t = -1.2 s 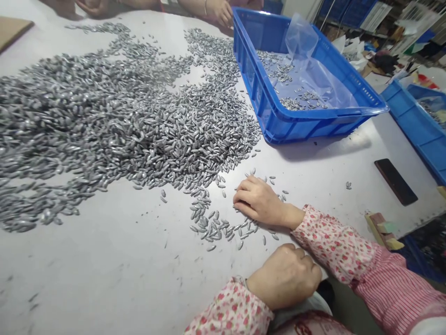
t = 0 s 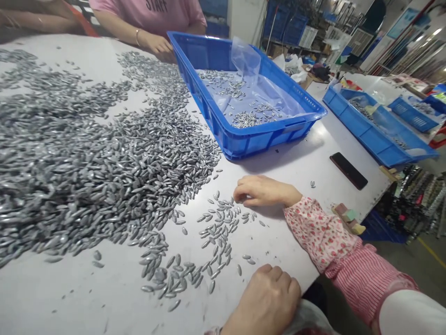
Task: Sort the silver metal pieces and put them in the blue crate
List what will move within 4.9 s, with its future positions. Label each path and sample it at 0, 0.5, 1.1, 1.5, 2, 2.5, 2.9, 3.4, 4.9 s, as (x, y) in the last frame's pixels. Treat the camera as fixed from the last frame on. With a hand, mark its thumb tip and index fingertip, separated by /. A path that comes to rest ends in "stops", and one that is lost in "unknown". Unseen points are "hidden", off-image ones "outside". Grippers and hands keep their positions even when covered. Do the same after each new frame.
right hand: (243, 202)/(239, 205) (239, 207)/(238, 209) (237, 202)/(238, 205) (233, 200)/(235, 202) (240, 211)/(241, 209) (229, 200)/(232, 202) (232, 202)/(232, 201) (231, 193)/(232, 195) (231, 211)/(229, 213)

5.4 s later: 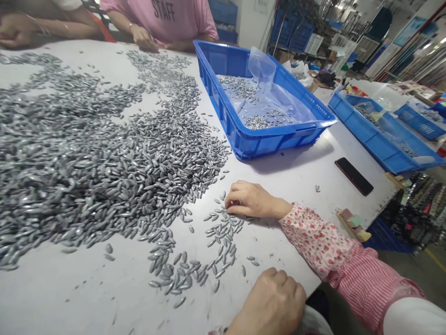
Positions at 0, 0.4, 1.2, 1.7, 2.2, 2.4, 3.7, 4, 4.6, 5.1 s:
small bunch of silver metal pieces: (226, 210) (224, 211) (226, 206) (221, 216) (221, 216) (223, 210) (230, 207) (231, 206) (244, 195) (241, 208)
right hand: (227, 208)/(229, 208) (225, 211)/(227, 209) (224, 203)/(226, 203) (219, 214)/(220, 214) (215, 215)/(221, 213) (219, 203)/(225, 205) (229, 206)/(231, 205) (228, 201)/(232, 203) (245, 189)/(247, 190) (247, 212)/(251, 213)

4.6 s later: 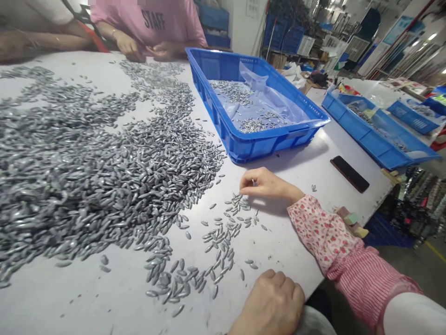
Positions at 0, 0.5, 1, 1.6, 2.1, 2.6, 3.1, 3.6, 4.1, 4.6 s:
small bunch of silver metal pieces: (240, 198) (238, 212) (239, 217) (237, 216) (234, 224) (238, 209) (241, 211) (239, 217) (237, 215) (244, 214)
right hand: (241, 193)/(243, 194) (244, 216)/(248, 216) (247, 224)/(252, 221) (242, 218)/(246, 220) (240, 230)/(243, 229) (240, 210)/(245, 213) (249, 215)/(252, 218) (244, 221)/(246, 221) (242, 217)/(248, 220) (248, 218)/(248, 221)

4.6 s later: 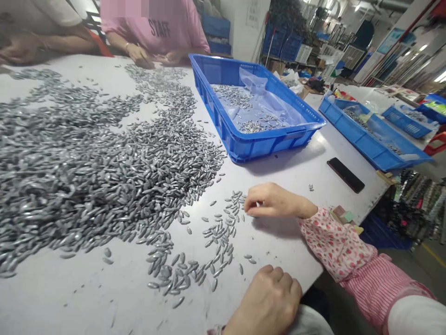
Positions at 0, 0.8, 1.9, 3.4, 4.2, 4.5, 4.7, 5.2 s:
small bunch of silver metal pieces: (243, 209) (238, 218) (241, 243) (247, 231) (232, 250) (235, 229) (236, 222) (238, 208)
left hand: (293, 293)/(292, 299) (297, 294)/(293, 302) (299, 297)/(295, 306) (299, 297)/(296, 305) (304, 298)/(298, 306) (303, 297)/(298, 306) (302, 297)/(297, 305) (298, 299)/(296, 305)
right hand: (247, 214)/(247, 216) (236, 224)/(247, 223) (245, 258)/(249, 250) (247, 235)/(253, 234) (231, 257)/(237, 255) (235, 233)/(239, 234) (237, 225)/(239, 228) (261, 180)/(260, 182)

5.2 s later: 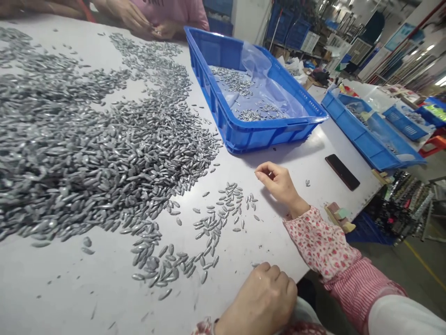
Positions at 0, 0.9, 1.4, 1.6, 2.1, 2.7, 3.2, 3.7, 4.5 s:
small bunch of silver metal pieces: (231, 201) (241, 204) (237, 195) (236, 197) (237, 194) (237, 190) (242, 188) (240, 191) (239, 194)
right hand: (257, 173)/(256, 175) (242, 207)/(247, 207) (238, 195)/(238, 195) (236, 196)/(236, 197) (238, 193)/(240, 195) (238, 186)/(239, 189) (245, 184)/(243, 185) (243, 189)/(243, 191) (240, 194)/(243, 195)

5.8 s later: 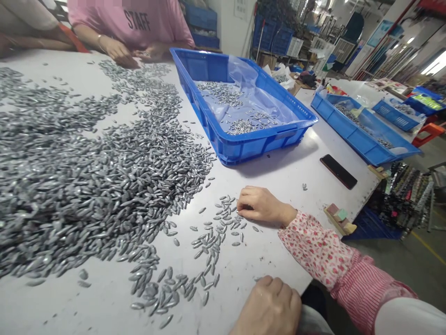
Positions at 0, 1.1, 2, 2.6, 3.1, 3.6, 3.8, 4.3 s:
small bunch of silver metal pieces: (237, 211) (246, 205) (247, 199) (246, 202) (247, 208) (248, 202) (248, 200) (214, 234)
right hand: (239, 211)/(241, 213) (249, 207)/(248, 207) (251, 199)/(249, 199) (246, 202)/(250, 202) (250, 213)/(252, 210) (251, 200)/(250, 204) (250, 192)/(250, 196) (227, 272)/(207, 224)

